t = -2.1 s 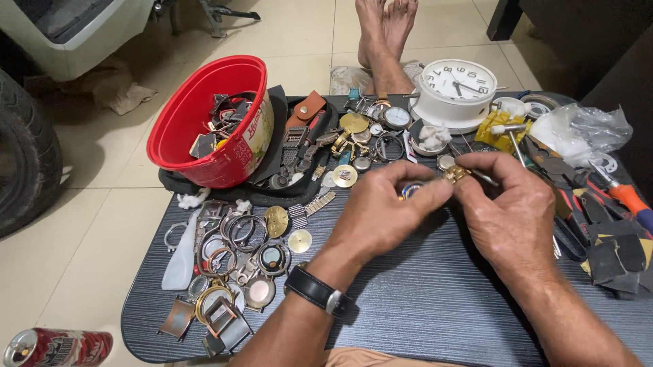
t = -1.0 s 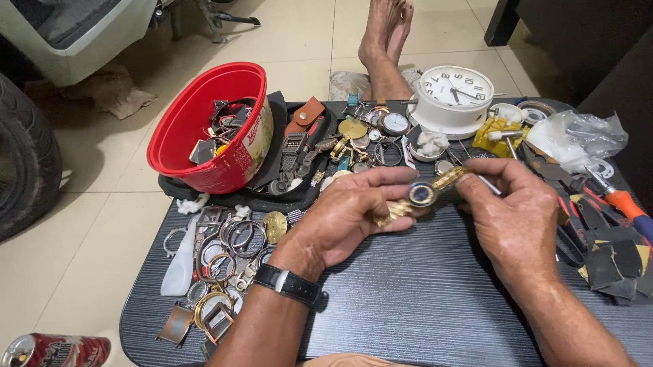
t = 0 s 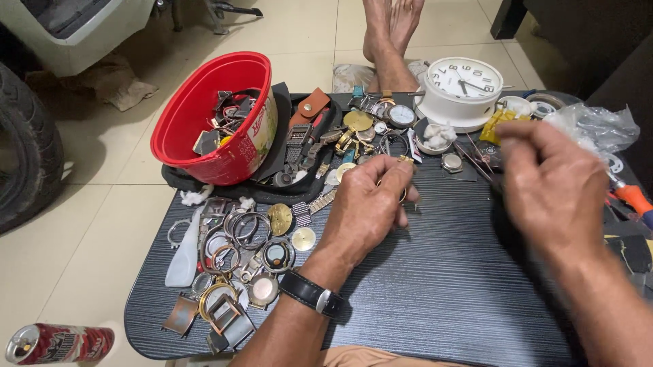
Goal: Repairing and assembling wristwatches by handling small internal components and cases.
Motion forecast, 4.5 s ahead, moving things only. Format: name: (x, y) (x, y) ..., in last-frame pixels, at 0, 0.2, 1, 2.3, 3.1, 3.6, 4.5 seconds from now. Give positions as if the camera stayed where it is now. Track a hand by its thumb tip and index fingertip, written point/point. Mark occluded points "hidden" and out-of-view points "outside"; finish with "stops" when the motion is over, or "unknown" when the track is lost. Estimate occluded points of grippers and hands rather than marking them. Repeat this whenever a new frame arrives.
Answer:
gold wristwatch with metal band: (402, 173) (395, 169) (396, 170) (397, 151) (415, 177) (414, 174) (412, 183)
yellow watch band holder block: (498, 125) (498, 125) (498, 125) (426, 185) (420, 200) (417, 195) (420, 194)
small watchmaker's hammer: (528, 156) (528, 156) (512, 190) hidden (554, 247) stops
thin metal pin punch: (506, 144) (518, 128) hidden (437, 179) (465, 196) hidden hidden
left hand: (410, 168)/(416, 180) (412, 172)/(415, 182) (413, 177)/(416, 180) (402, 165)/(401, 151) (410, 183)/(410, 177) (396, 181)/(397, 176) (398, 193)/(397, 189)
right hand: (515, 149)/(502, 132) (520, 138)/(543, 123) (512, 206)/(525, 203) (424, 210)/(436, 155) (436, 193)/(445, 185) (446, 187)/(451, 185) (446, 186)/(440, 177)

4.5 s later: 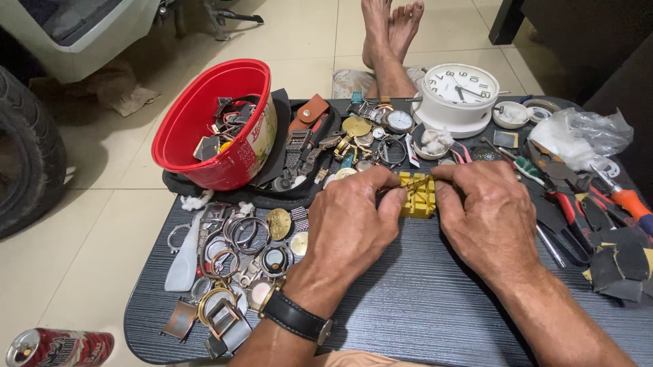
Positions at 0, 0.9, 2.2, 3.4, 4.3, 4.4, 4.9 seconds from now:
gold wristwatch with metal band: (410, 185) (409, 189) (409, 190) (407, 185) (426, 185) (423, 184) (433, 180)
yellow watch band holder block: (416, 196) (414, 198) (411, 201) (411, 193) (426, 189) (423, 188) (431, 187)
left hand: (396, 194)/(394, 191) (386, 204)/(390, 194) (392, 202)/(383, 209) (381, 199)/(386, 181) (409, 192)/(413, 179) (428, 192)/(414, 179) (422, 188)/(428, 179)
right hand: (444, 188)/(437, 179) (443, 190)/(440, 181) (442, 198)/(439, 187) (449, 190)/(446, 184) (446, 194)/(448, 191) (448, 192)/(451, 190) (453, 190)/(461, 191)

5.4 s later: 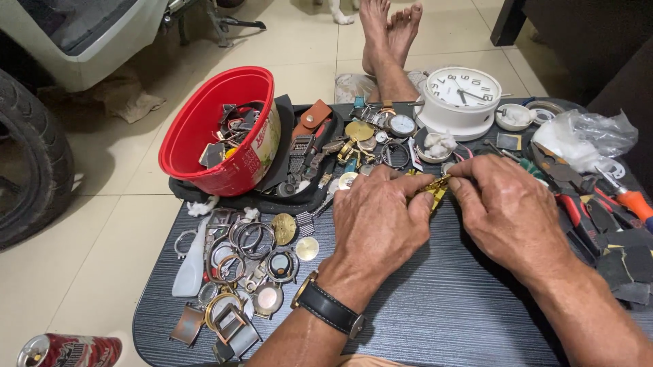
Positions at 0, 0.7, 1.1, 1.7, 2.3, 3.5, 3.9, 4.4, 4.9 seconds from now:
gold wristwatch with metal band: (436, 183) (426, 187) (436, 186) (432, 186) (410, 192) stops
yellow watch band holder block: (435, 194) (424, 191) (435, 197) (423, 198) stops
small watchmaker's hammer: hidden hidden (552, 285) (551, 283) hidden (532, 246) (531, 228) (469, 182) (453, 188)
thin metal pin punch: hidden hidden hidden hidden (482, 206) (360, 184) (362, 180) stops
left hand: (425, 198)/(429, 184) (425, 195)/(415, 159) (427, 187)/(425, 183) (407, 172)/(405, 169) (408, 182)/(408, 178) (378, 178)/(370, 190) (383, 176)/(374, 181) (385, 176)/(376, 183) (381, 176)/(376, 175)
right hand: (458, 183)/(457, 181) (461, 192)/(457, 185) (501, 190)/(515, 193) (496, 187)/(516, 204) (487, 191)/(483, 166) (512, 221)/(535, 236) (530, 195)/(520, 204) (463, 199)/(470, 178) (419, 217)/(434, 203)

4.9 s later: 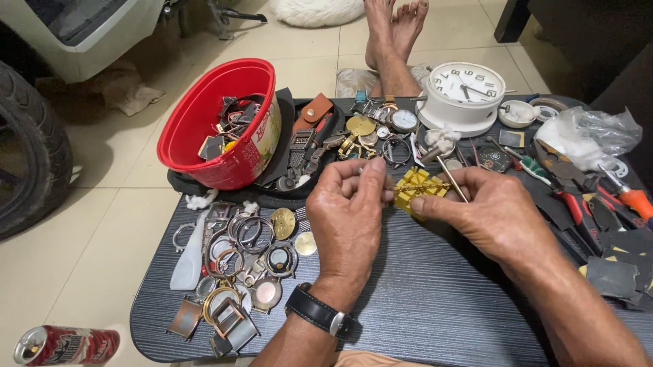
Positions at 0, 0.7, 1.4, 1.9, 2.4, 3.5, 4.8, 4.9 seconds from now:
thin metal pin punch: (363, 169) (372, 160) hidden hidden hidden (378, 160) stops
left hand: (381, 169)/(375, 169) (387, 169)/(380, 163) (388, 205)/(395, 176) (395, 201)/(400, 183) (397, 199)/(401, 178) (392, 170)/(386, 166) (390, 173)/(389, 173) (390, 174)/(389, 173)
right hand: (419, 211)/(434, 198) (418, 208)/(429, 189) (423, 203)/(431, 184) (415, 208)/(444, 179) (420, 180)/(438, 198) stops

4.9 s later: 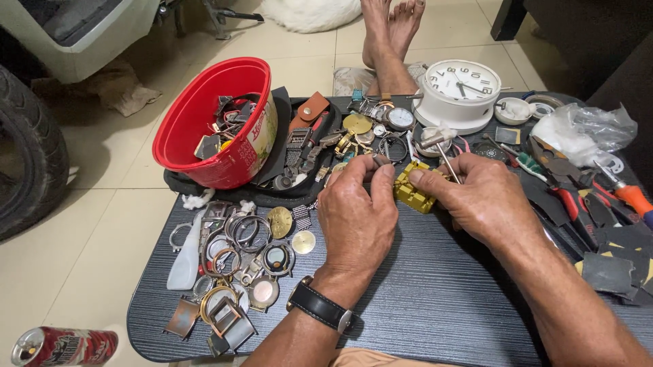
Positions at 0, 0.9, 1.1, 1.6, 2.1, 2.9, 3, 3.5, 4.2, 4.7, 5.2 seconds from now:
gold wristwatch with metal band: (402, 183) (408, 183) (410, 183) (417, 179) (414, 178) (408, 184) (408, 184) (409, 182) (407, 183) (407, 183) (412, 183)
small watchmaker's hammer: (450, 168) (449, 169) (448, 171) (448, 149) (429, 153) (444, 167) (445, 166) (441, 162) stops
thin metal pin punch: (377, 161) (397, 167) (399, 169) (401, 166) (399, 167) (386, 164) (372, 164) (381, 164) (380, 165) (382, 163) (394, 167)
left hand: (387, 173)/(386, 171) (396, 179)/(396, 165) (396, 182)/(397, 170) (397, 178)/(399, 167) (396, 179)/(398, 168) (388, 175)/(391, 171) (384, 176)/(386, 168) (388, 174)/(392, 177) (384, 173)/(386, 181) (386, 173)/(386, 181) (395, 178)/(393, 185)
right hand: (417, 180)/(437, 197) (414, 181)/(438, 198) (417, 183)/(438, 201) (463, 156)/(450, 169) (447, 170)/(442, 160) (432, 179)/(442, 183) (432, 179)/(445, 182) stops

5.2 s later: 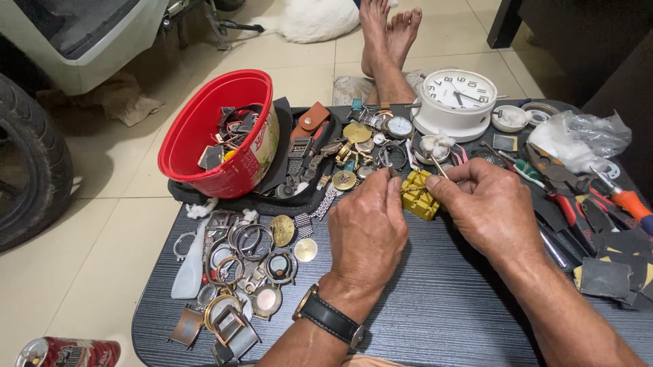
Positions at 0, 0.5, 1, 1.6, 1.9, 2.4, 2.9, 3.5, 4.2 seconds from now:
gold wristwatch with metal band: (412, 189) (418, 187) (421, 184) (418, 182) (421, 182) (428, 184) (417, 189) (419, 190) (429, 188)
yellow watch band holder block: (419, 196) (426, 192) (426, 192) (426, 192) (426, 192) (426, 192) (425, 196) (426, 198) (435, 195)
small watchmaker's hammer: (440, 169) (436, 156) (442, 131) (429, 154) (442, 146) (451, 174) (451, 173) (448, 171) (458, 159)
thin metal pin punch: (394, 173) (400, 174) (401, 170) (401, 170) (402, 170) (399, 172) (384, 173) (398, 174) (411, 173)
left hand: (395, 183)/(393, 190) (398, 185)/(399, 179) (399, 185)/(399, 174) (399, 184)/(401, 178) (398, 185)/(400, 179) (399, 186)/(399, 179) (391, 186)/(392, 181) (399, 184)/(401, 189) (410, 185)/(410, 184)
right hand: (435, 185)/(447, 189) (449, 174)/(446, 160) (456, 148)/(452, 133) (447, 168)/(444, 157) (455, 165)/(452, 147) (448, 195)/(457, 195) (443, 184)/(456, 202) (443, 186)/(454, 204) (471, 168)/(465, 187)

